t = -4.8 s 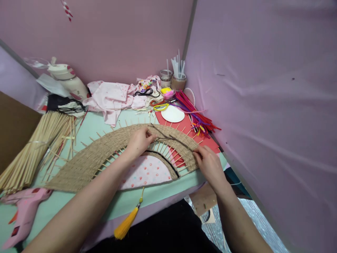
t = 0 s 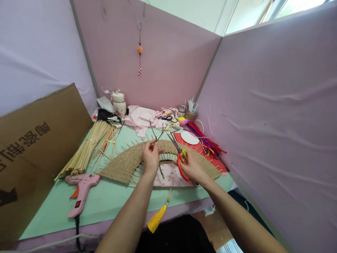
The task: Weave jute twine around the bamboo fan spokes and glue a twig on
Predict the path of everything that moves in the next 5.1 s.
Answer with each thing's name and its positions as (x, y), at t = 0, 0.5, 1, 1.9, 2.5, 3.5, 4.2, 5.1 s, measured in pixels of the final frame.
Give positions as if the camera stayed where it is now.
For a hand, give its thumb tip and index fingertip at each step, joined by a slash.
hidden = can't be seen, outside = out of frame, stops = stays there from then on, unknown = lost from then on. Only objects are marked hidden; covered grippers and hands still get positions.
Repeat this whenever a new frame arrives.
forked brown twig: (156, 143) (156, 143) (163, 145) (168, 147) (181, 146) (146, 143) (158, 145) (166, 147)
scissors with red and yellow handles: (180, 155) (180, 153) (176, 153) (181, 135) (188, 136) (182, 132) (185, 161) (189, 162)
left hand: (157, 142)/(156, 140) (158, 142)/(157, 141) (163, 146)/(163, 143) (169, 145)/(167, 146) (184, 146)/(183, 146) (148, 140)/(149, 139) (158, 141)/(158, 142) (167, 142)/(169, 145)
right hand: (174, 160)/(181, 156) (174, 158)/(181, 155) (167, 151)/(169, 158) (183, 138)/(183, 136) (196, 156)/(193, 155) (188, 131)/(188, 133) (181, 169)/(183, 165) (181, 164)/(186, 166)

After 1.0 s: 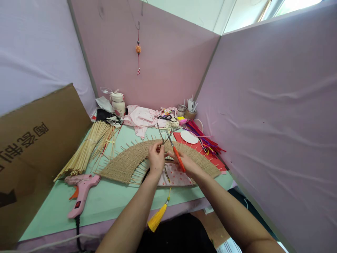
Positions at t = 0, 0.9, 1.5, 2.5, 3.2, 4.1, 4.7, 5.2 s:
forked brown twig: (162, 145) (168, 146) (181, 146) (146, 143) (158, 144) (165, 146) (166, 147) (142, 136)
scissors with red and yellow handles: (176, 153) (181, 134) (188, 135) (181, 132) (185, 160) (188, 161) (192, 163) (194, 159)
left hand: (163, 145)/(163, 143) (168, 145)/(167, 146) (184, 145)/(183, 145) (147, 139)/(149, 139) (157, 141)/(158, 142) (167, 141)/(168, 144) (167, 142)/(169, 145) (147, 131)/(150, 133)
right hand: (167, 150)/(169, 158) (183, 138)/(183, 136) (196, 155)/(192, 154) (187, 130)/(187, 133) (181, 168)/(182, 164) (181, 163)/(185, 165) (185, 168)/(191, 171) (187, 160)/(191, 161)

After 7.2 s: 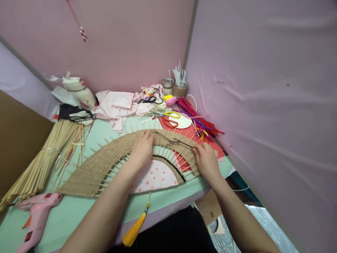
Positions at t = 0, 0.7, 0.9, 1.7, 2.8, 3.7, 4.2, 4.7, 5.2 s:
forked brown twig: (173, 141) (177, 141) (177, 140) (178, 141) (180, 139) (182, 134) (176, 142) stops
left hand: (149, 144)/(155, 134) (155, 140)/(162, 133) (156, 141)/(163, 133) (160, 139)/(163, 134) (167, 140)/(165, 133) (161, 132)/(167, 124) (155, 141)/(160, 133) (139, 136)/(145, 127) (152, 140)/(159, 133)
right hand: (194, 149)/(194, 149) (197, 149)/(195, 150) (197, 149)/(194, 150) (201, 152)/(198, 152) (203, 151)/(198, 150) (205, 149)/(202, 148) (200, 150)/(196, 149) (203, 153)/(201, 147) (203, 152)/(199, 151)

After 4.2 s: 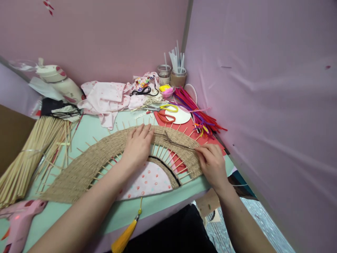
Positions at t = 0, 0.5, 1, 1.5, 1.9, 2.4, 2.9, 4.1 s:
left hand: (148, 140)/(154, 130) (129, 135)/(136, 124) (145, 138)/(153, 131) (144, 139)/(152, 132) (144, 139)/(152, 132) (126, 140)/(135, 129) unknown
right hand: (198, 151)/(194, 150) (201, 153)/(199, 147) (201, 152)/(197, 151) (198, 153)/(198, 145) (191, 150)/(188, 151) (194, 152)/(192, 147) (189, 153)/(187, 149) (191, 151)/(188, 150)

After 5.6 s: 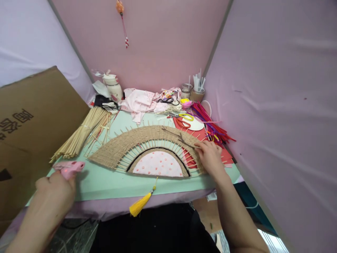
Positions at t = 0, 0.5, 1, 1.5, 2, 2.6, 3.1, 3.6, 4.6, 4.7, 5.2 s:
forked brown twig: (183, 141) (179, 136) (179, 138) (178, 137) (193, 125) (194, 124) (194, 124) (195, 125) (195, 131) stops
pink hot glue gun: hidden hidden (123, 144) (145, 141) (166, 143) (181, 145) (181, 147) (183, 147) (176, 137) (175, 136) (171, 135)
right hand: (198, 147)/(194, 146) (193, 143)/(190, 144) (210, 141)/(205, 138) (198, 145)/(195, 146) (206, 144)/(204, 143) (203, 147)/(202, 144) (203, 148)/(203, 147) (205, 149)/(204, 148) (205, 154)/(204, 152) stops

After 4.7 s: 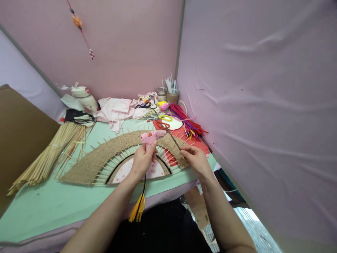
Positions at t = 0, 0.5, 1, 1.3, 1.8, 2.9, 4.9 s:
forked brown twig: (168, 131) (168, 131) (168, 132) (168, 131) (167, 131) (165, 134) (162, 138)
pink hot glue gun: (151, 139) (147, 138) (148, 138) (144, 136) (141, 132) (132, 125) hidden
left hand: (156, 141)/(156, 152) (152, 140)/(153, 150) (153, 140)/(154, 151) (150, 138)/(151, 148) (147, 134)/(148, 144) (137, 125)/(140, 134) unknown

